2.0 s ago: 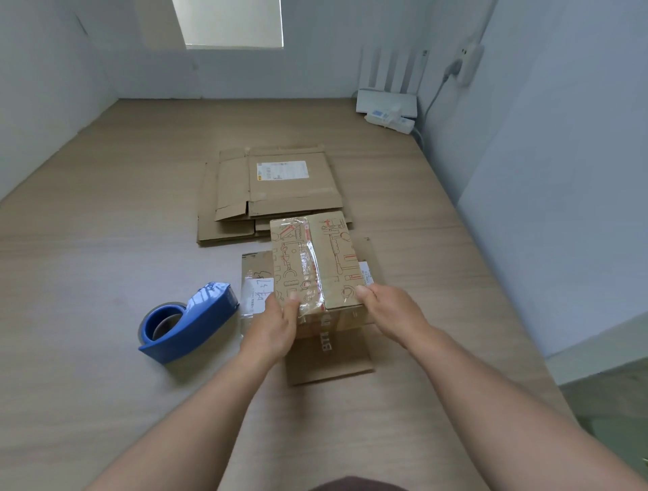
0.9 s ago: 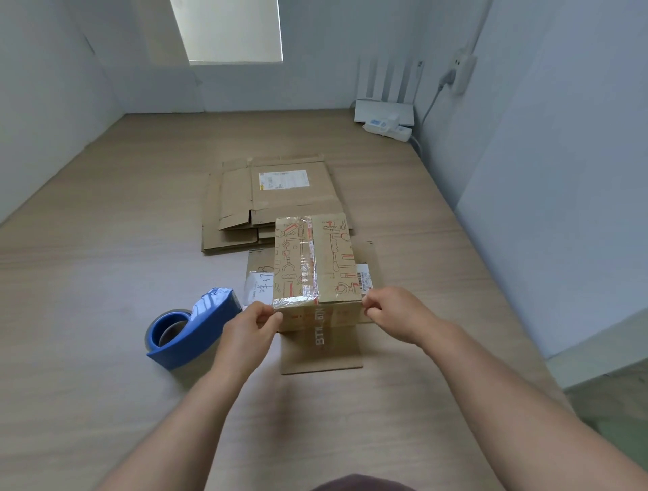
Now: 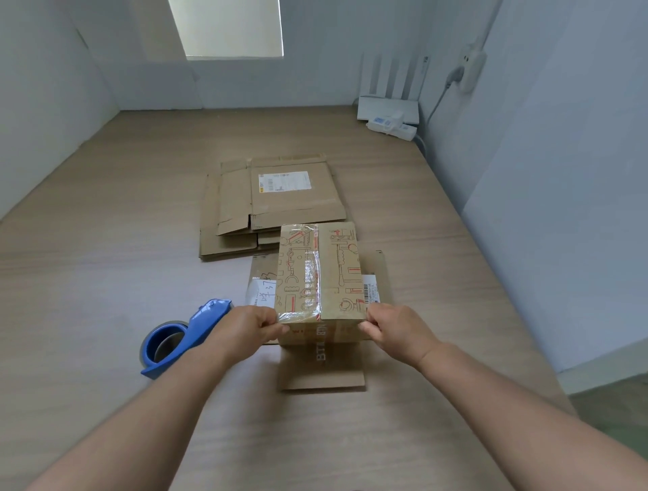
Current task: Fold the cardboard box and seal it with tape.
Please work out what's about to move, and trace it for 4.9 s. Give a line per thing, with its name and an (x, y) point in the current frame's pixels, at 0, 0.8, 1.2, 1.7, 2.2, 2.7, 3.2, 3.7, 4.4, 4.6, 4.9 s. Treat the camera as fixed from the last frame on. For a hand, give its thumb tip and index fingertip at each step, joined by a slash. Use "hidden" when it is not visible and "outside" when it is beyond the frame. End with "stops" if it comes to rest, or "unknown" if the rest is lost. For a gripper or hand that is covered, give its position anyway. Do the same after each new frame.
small cardboard box with red print: (320, 298) (320, 294) (331, 340) (342, 277) (334, 307) (319, 310) (325, 317) (325, 346) outside hidden hidden
left hand: (285, 326)/(272, 336) (266, 303)/(268, 289) (292, 284)/(299, 291) (270, 195)/(290, 217) (291, 317)/(275, 277) (277, 313)/(270, 304) (283, 308)/(276, 298) (281, 337)/(283, 329) outside outside unknown
right hand: (357, 321)/(374, 327) (365, 286)/(371, 293) (365, 271)/(362, 300) (383, 251)/(386, 223) (389, 287)/(377, 295) (365, 322)/(363, 328) (386, 304)/(390, 325) (400, 316)/(398, 344) (362, 472)/outside outside outside

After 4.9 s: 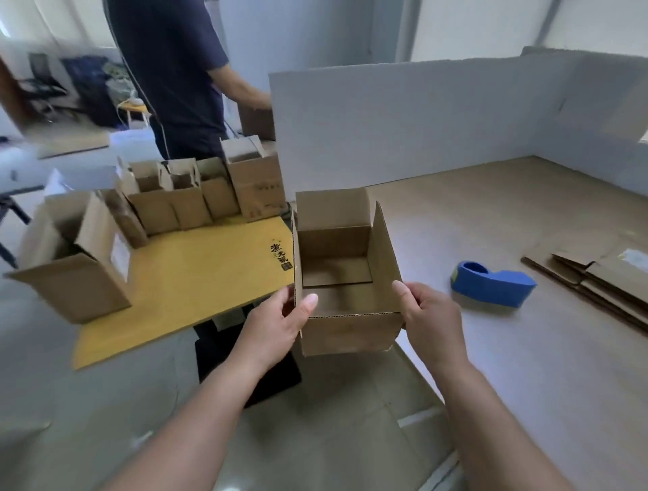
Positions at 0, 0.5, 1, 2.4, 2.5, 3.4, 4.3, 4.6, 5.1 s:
small cardboard box with red print: (341, 280) (138, 234) (141, 245) (104, 202) (104, 202) hidden hidden hidden hidden
narrow cardboard box with white label: (618, 265) (618, 265) (618, 265) (618, 265) (618, 265) (618, 265) (618, 265) (639, 277) outside
left hand: (317, 290)/(310, 299) (141, 265)/(127, 280) (129, 269)/(126, 279) (141, 218)/(134, 203) (170, 223)/(165, 209) (478, 290)/(469, 273) (598, 271)/(591, 242) (585, 279)/(573, 253) (609, 268)/(609, 270)
right hand: (395, 280)/(406, 310) (230, 233)/(227, 252) (213, 249)/(215, 262) (190, 219)/(202, 216) (210, 224)/(219, 218) (551, 315)/(552, 312) outside outside outside

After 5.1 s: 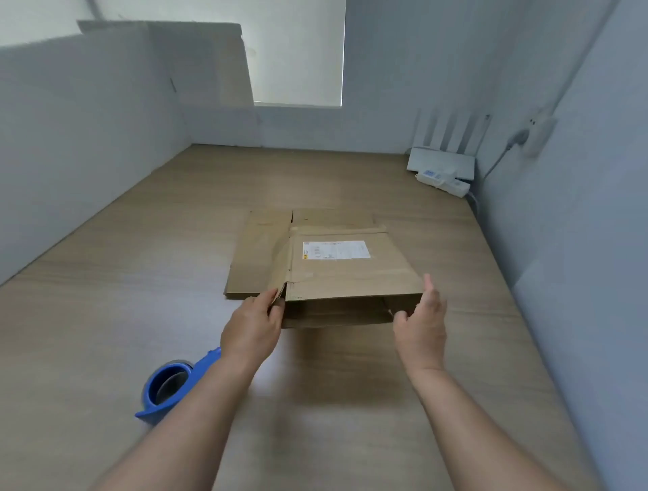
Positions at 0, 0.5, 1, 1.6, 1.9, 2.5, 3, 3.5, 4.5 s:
narrow cardboard box with white label: (342, 273) (347, 362) (334, 378) (336, 367) (333, 363) (320, 363) (329, 375) (329, 372) (322, 369)
blue tape dispenser: (210, 375) (210, 375) (210, 375) (210, 375) (210, 375) (210, 375) (210, 375) (210, 375) (196, 331)
left hand: (275, 295)/(280, 287) (228, 302)/(220, 308) (266, 317)/(269, 316) (272, 322)/(253, 284) (268, 309)/(273, 297) (267, 299)/(272, 288) (267, 318)/(277, 311) (294, 338)/(298, 327) (193, 342)/(175, 349)
right hand: (405, 309)/(427, 273) (458, 284)/(448, 271) (377, 340)/(389, 355) (405, 330)/(410, 307) (409, 337)/(417, 297) (394, 340)/(405, 305) (400, 346)/(409, 316) (387, 334)/(391, 303) (373, 338)/(369, 315)

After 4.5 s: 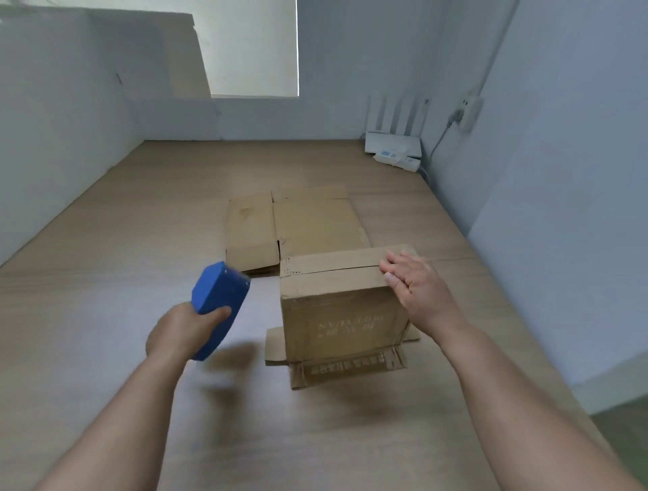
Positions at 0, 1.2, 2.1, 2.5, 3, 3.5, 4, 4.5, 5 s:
blue tape dispenser: (215, 307) (351, 262) (355, 251) (355, 256) (358, 255) (351, 240) (225, 256) (200, 282) (211, 293)
left hand: (224, 309)/(206, 320) (339, 279)/(324, 269) (364, 244)/(324, 256) (366, 248)/(319, 263) (376, 250)/(319, 264) (373, 226)/(323, 247) (243, 251)/(211, 278) (223, 276)/(199, 300) (240, 284)/(207, 291)
right hand: (387, 272)/(379, 258) (377, 251)/(383, 257) (438, 244)/(443, 253) (427, 257)/(428, 266) (437, 253)/(425, 271) (415, 248)/(422, 267) stops

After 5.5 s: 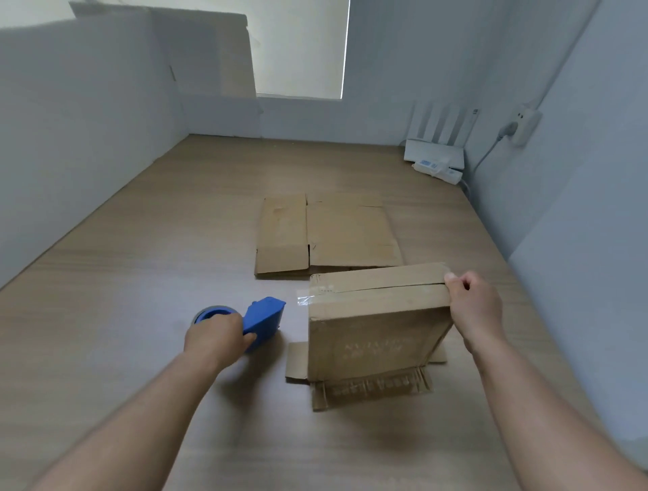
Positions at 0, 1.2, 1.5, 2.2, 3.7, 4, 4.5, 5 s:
narrow cardboard box with white label: (375, 329) (389, 337) (390, 333) (411, 380) (404, 315) (427, 309) (455, 300) (409, 309)
blue tape dispenser: (245, 323) (237, 340) stops
left hand: (249, 327)/(235, 328) (372, 283)/(298, 284) (321, 279)/(309, 294) (429, 441)/(373, 328) (290, 304)/(273, 289) (345, 324)/(341, 326) (391, 324)/(385, 331) (329, 335)/(326, 332)
right hand: (451, 271)/(456, 295) (386, 281)/(454, 272) (426, 274)/(446, 275) (399, 260)/(427, 259) (429, 299)/(414, 302) (486, 297)/(465, 295) (537, 301)/(517, 319) (428, 291)/(422, 305)

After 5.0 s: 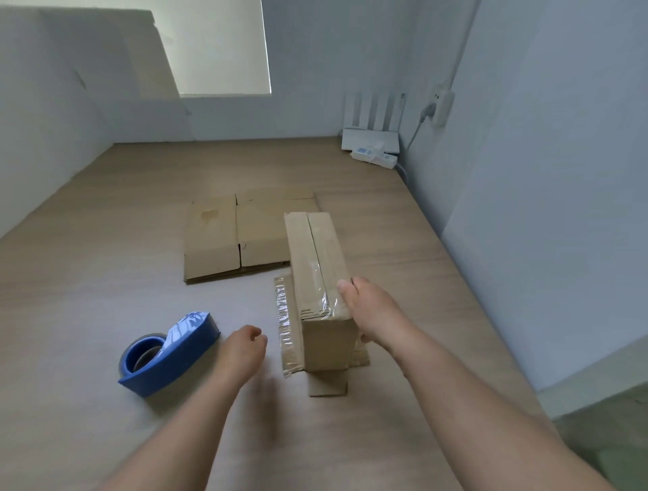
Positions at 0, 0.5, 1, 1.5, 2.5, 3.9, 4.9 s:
narrow cardboard box with white label: (319, 299) (317, 297) (317, 302) (317, 302) (317, 302) (317, 302) (303, 296)
blue tape dispenser: (169, 355) (178, 342) (179, 338) (244, 285) (241, 303) (226, 321) (181, 320)
left hand: (259, 336)/(260, 332) (184, 348)/(162, 347) (198, 339)/(176, 358) (240, 308)/(231, 295) (251, 343)/(240, 313) (264, 312)/(235, 317) (220, 308)/(186, 320)
right hand: (341, 277)/(341, 291) (350, 257)/(347, 276) (375, 261)/(381, 297) (327, 252)/(329, 229) (346, 258)/(340, 267) (357, 330)/(361, 336) (339, 294)/(343, 302)

